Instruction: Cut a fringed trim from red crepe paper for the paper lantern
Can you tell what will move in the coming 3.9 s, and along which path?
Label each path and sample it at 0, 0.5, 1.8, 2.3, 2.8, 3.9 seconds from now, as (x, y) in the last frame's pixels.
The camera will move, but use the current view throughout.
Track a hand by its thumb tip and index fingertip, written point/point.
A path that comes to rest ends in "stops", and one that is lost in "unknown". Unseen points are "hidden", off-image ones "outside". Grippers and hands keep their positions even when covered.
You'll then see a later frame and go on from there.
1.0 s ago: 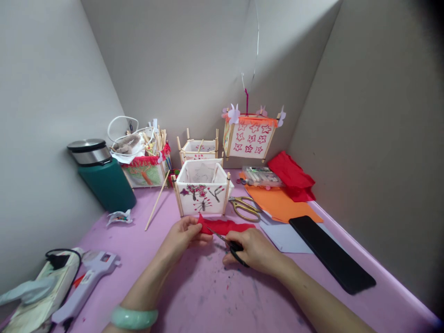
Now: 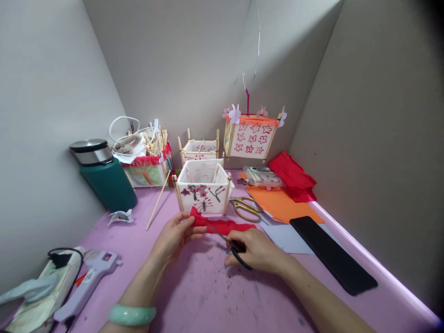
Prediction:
left hand: (197, 219)/(194, 217) (202, 223)/(197, 221) (201, 222)/(198, 221) (202, 226)/(203, 224) (206, 227)/(206, 225) (207, 226)/(204, 228)

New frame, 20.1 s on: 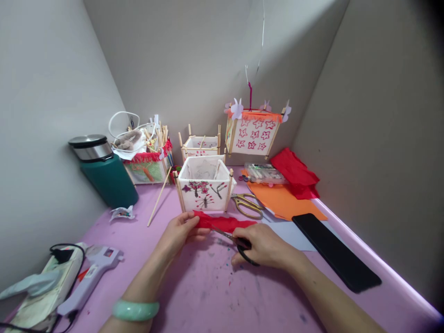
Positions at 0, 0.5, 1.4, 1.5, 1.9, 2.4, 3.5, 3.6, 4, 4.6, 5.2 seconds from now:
left hand: (201, 218)/(200, 217) (205, 222)/(204, 222) (204, 221)/(205, 223) (206, 221)/(205, 223) (206, 223)/(207, 225) (205, 220)/(206, 225) (201, 223)/(203, 220) (202, 223)/(202, 220) (205, 221)/(202, 224) stops

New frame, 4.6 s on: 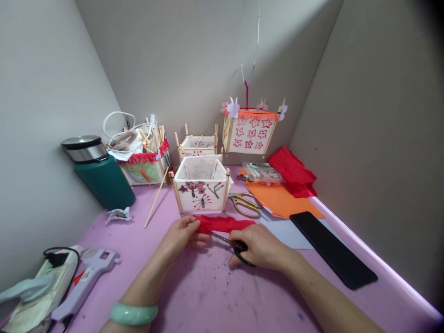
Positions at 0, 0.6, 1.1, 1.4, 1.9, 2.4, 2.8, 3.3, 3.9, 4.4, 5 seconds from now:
left hand: (203, 223)/(200, 226) (203, 222)/(200, 225) (202, 222)/(200, 224) (203, 223)/(202, 226) (204, 220)/(206, 226) (207, 231)/(208, 228) (205, 225)/(204, 223) (205, 224)/(201, 221) (206, 227)/(204, 224) (210, 228)/(205, 225) (210, 227)/(205, 225)

